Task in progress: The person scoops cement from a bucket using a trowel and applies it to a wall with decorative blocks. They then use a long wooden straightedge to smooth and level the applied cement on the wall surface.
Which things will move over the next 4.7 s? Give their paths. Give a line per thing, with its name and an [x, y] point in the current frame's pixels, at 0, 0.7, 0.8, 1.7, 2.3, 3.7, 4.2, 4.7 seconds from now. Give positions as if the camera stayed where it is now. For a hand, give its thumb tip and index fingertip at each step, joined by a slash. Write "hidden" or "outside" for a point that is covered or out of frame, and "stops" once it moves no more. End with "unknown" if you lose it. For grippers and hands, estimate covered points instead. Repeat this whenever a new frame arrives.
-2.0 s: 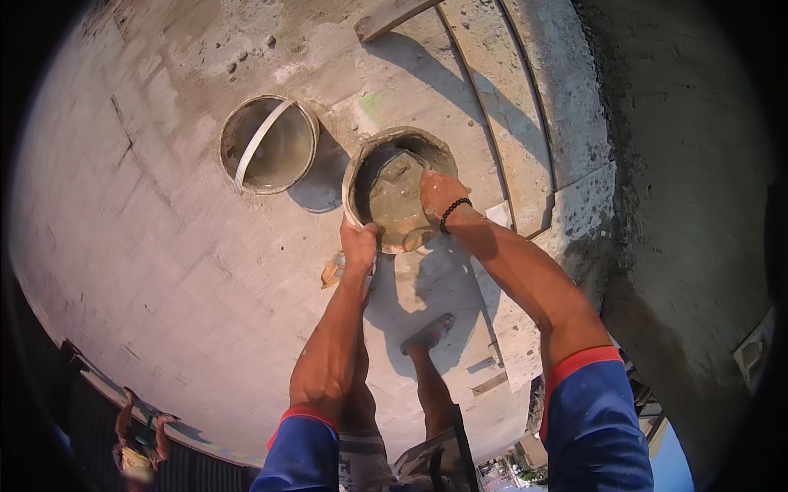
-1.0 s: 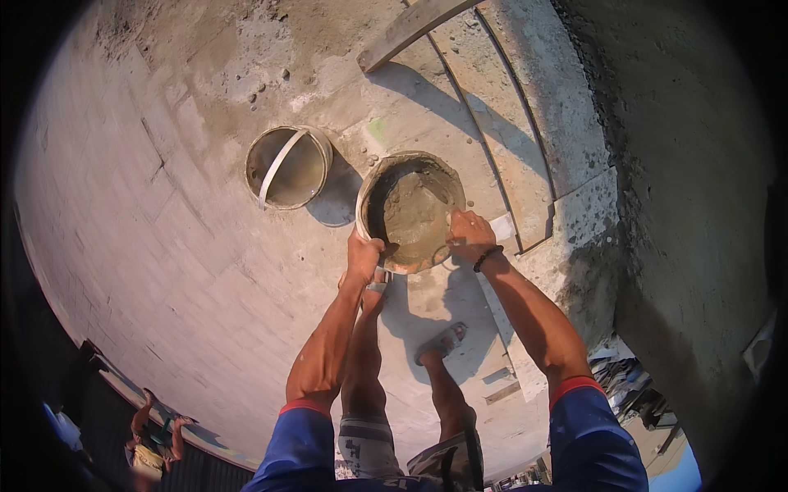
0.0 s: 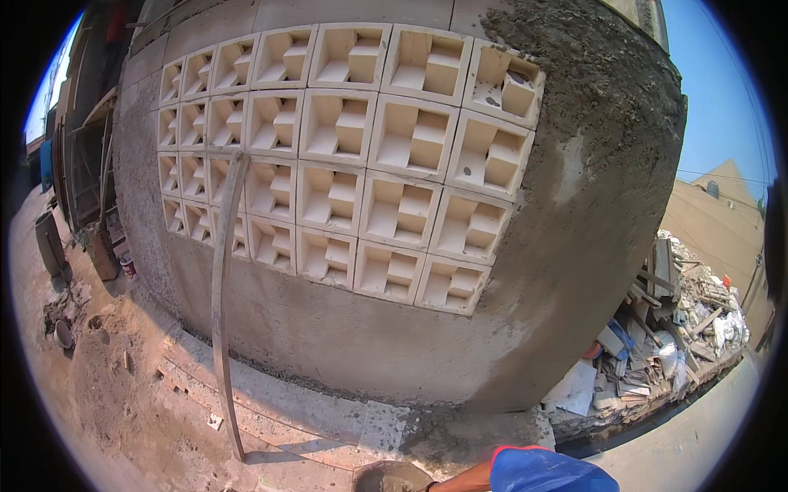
cement-filled bucket: [392, 480] [447, 484] [446, 486] [442, 480] [458, 469] [463, 479] [461, 470] [454, 476]
wooden-handled trowel: outside [448, 480] [449, 482] [453, 482] [454, 449] [469, 489] [474, 459] [476, 464]
left hand: [365, 488]/[354, 476] [419, 491]/[411, 476] outside/[411, 479] outside/[414, 491] outside/[425, 478] outside/[435, 487] outside/[433, 481] outside/[422, 487]
right hand: outside/[405, 491] [466, 489]/[464, 483] outside/[473, 489] outside/[476, 487] [470, 454]/[472, 452] outside [498, 477]/[497, 471] [507, 465]/[503, 456]

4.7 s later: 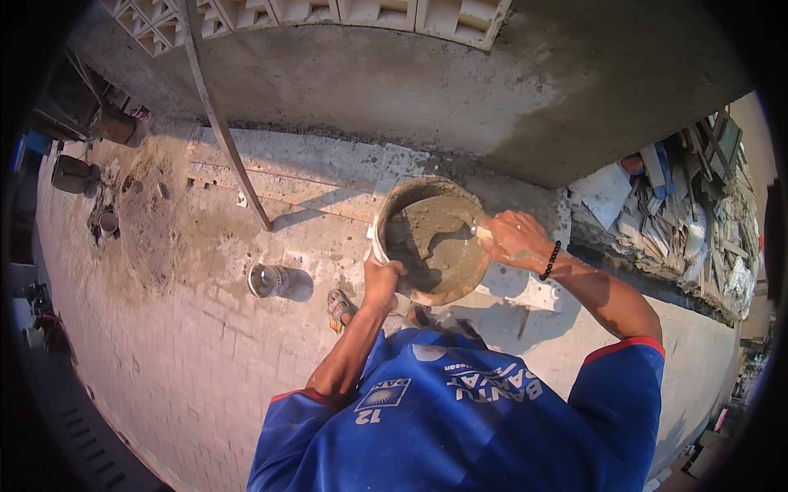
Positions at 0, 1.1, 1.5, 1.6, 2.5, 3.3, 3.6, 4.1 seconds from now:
cement-filled bucket: [432, 240] [437, 236] [437, 234] [437, 227] [441, 236] [443, 221] [455, 220] [442, 229]
wooden-handled trowel: [453, 231] [457, 228] [451, 237] [451, 233] [448, 254] [462, 191] [473, 196] [453, 241]
left hand: [400, 269]/[397, 247] [407, 266]/[404, 241] [408, 257]/[402, 233] [408, 253]/[401, 227] [413, 267]/[407, 244] [414, 254]/[407, 233] [426, 246]/[420, 222] [414, 256]/[407, 230]
right hand: [487, 245]/[487, 231] [474, 264]/[479, 254] [478, 254]/[480, 243] [478, 252]/[480, 241] [469, 266]/[471, 259] [493, 205]/[492, 199] [494, 214]/[498, 210] [482, 253]/[478, 243]

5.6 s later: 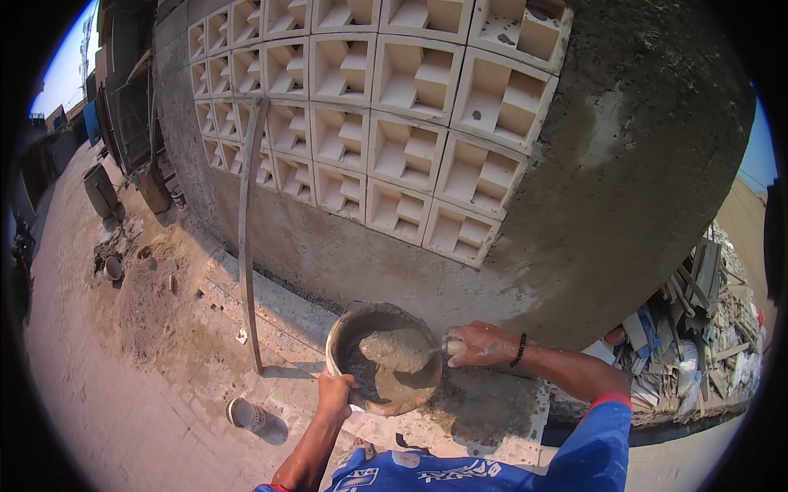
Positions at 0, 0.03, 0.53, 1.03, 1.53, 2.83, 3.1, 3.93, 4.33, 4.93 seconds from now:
cement-filled bucket: [384, 359] [384, 356] [373, 362] [375, 386] [380, 374] [380, 314] [369, 327] [378, 353] [401, 339] [383, 315]
wooden-handled trowel: [414, 349] [417, 342] [446, 22] outside [432, 338] [440, 181] outside [440, 308] [415, 350] [414, 320]
left hand: [355, 381]/[351, 355] [355, 379]/[350, 354] [348, 386]/[338, 368] [354, 409]/[341, 390] [355, 394]/[348, 371] [346, 343]/[338, 315] [340, 352]/[333, 332] [355, 373]/[347, 350] [372, 354]/[365, 321] [351, 338]/[345, 314]
right hand: [454, 360]/[455, 340] [458, 352]/[457, 329] [540, 46]/[536, 29] outside [484, 332]/[477, 319] [524, 184]/[521, 151] outside [484, 300]/[478, 290] [450, 352]/[443, 338] [466, 320]/[457, 305]

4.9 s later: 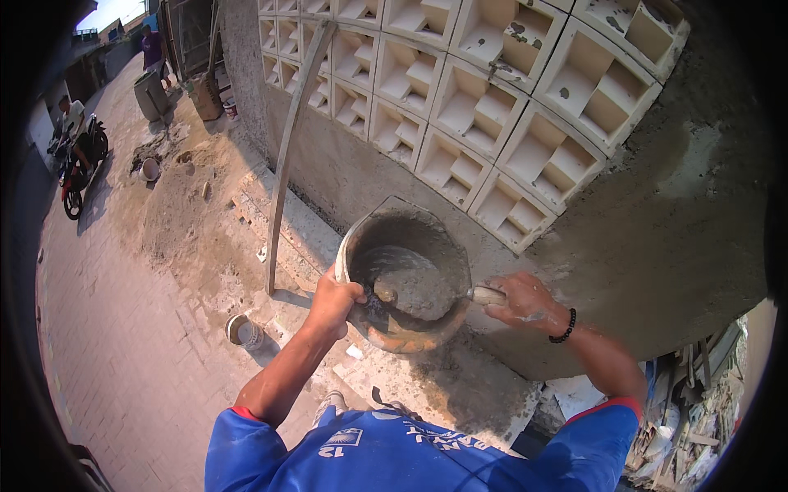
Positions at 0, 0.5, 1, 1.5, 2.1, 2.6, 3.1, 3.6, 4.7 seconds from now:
cement-filled bucket: [404, 278] [399, 253] [372, 298] [384, 319] [407, 319] [396, 293] [397, 274] [374, 282] [385, 403]
wooden-handled trowel: [436, 293] outside hidden [463, 304] [418, 341] [418, 305] [440, 264] hidden [433, 400]
left hand: [361, 294]/[363, 265] [348, 273]/[350, 244] [335, 321]/[330, 295] [350, 335]/[351, 305] [371, 329]/[375, 292] [353, 311]/[356, 280] [355, 288]/[357, 254] [336, 301]/[334, 271] [347, 407]/[358, 371]

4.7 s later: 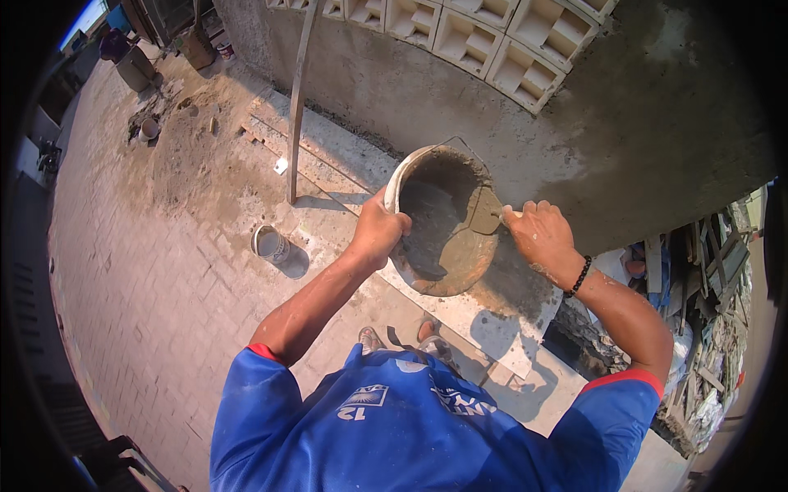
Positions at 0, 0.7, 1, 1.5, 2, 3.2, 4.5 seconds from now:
cement-filled bucket: [442, 220] [477, 182] [478, 157] [470, 160] [441, 199] [485, 165] [463, 191]
wooden-handled trowel: [488, 212] [493, 188] [557, 90] hidden outside [497, 170] [699, 46]
left hand: [405, 227]/[412, 191] [443, 194]/[437, 162] [442, 169]/[435, 139] [444, 182]/[429, 151] [415, 221]/[403, 193] [452, 175]/[445, 145] [436, 206]/[427, 177]
right hand: [523, 224]/[518, 218] [542, 212]/[531, 190] [614, 116]/[608, 90] unknown

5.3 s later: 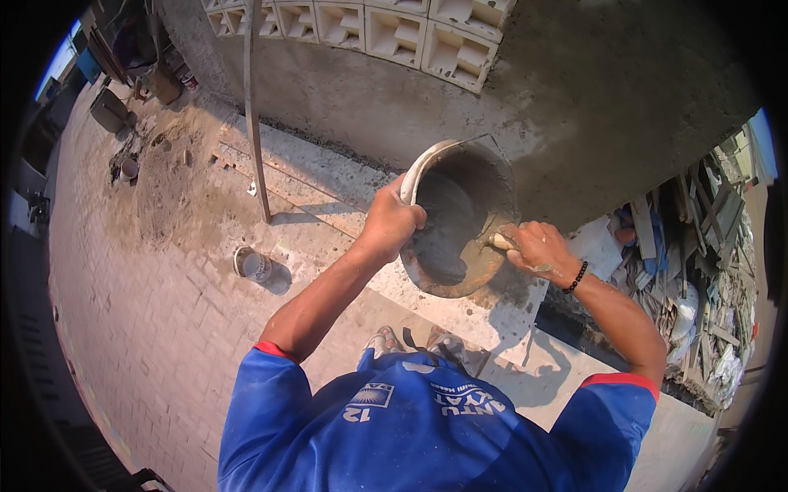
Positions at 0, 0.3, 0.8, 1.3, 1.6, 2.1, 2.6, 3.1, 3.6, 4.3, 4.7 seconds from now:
cement-filled bucket: [458, 219] [469, 213] [477, 173] [468, 186] [476, 207] [509, 214] [540, 200] [521, 174] [493, 183] [513, 210] [540, 198]
wooden-handled trowel: [484, 247] [481, 240] [552, 127] hidden hidden [577, 199] [533, 225] [569, 141] hidden [589, 184] [546, 215]
left hand: [422, 217]/[430, 174] [430, 217]/[434, 179] [438, 187]/[434, 152] [437, 207]/[423, 171] [448, 229]/[434, 195] [482, 220]/[478, 188] [513, 206]/[508, 174] [486, 188]/[480, 159] [466, 207]/[450, 170] [488, 216]/[484, 190] [518, 206]/[514, 171]
right hand: [513, 251]/[509, 235] [509, 257]/[503, 233] [601, 151]/[600, 128] unknown

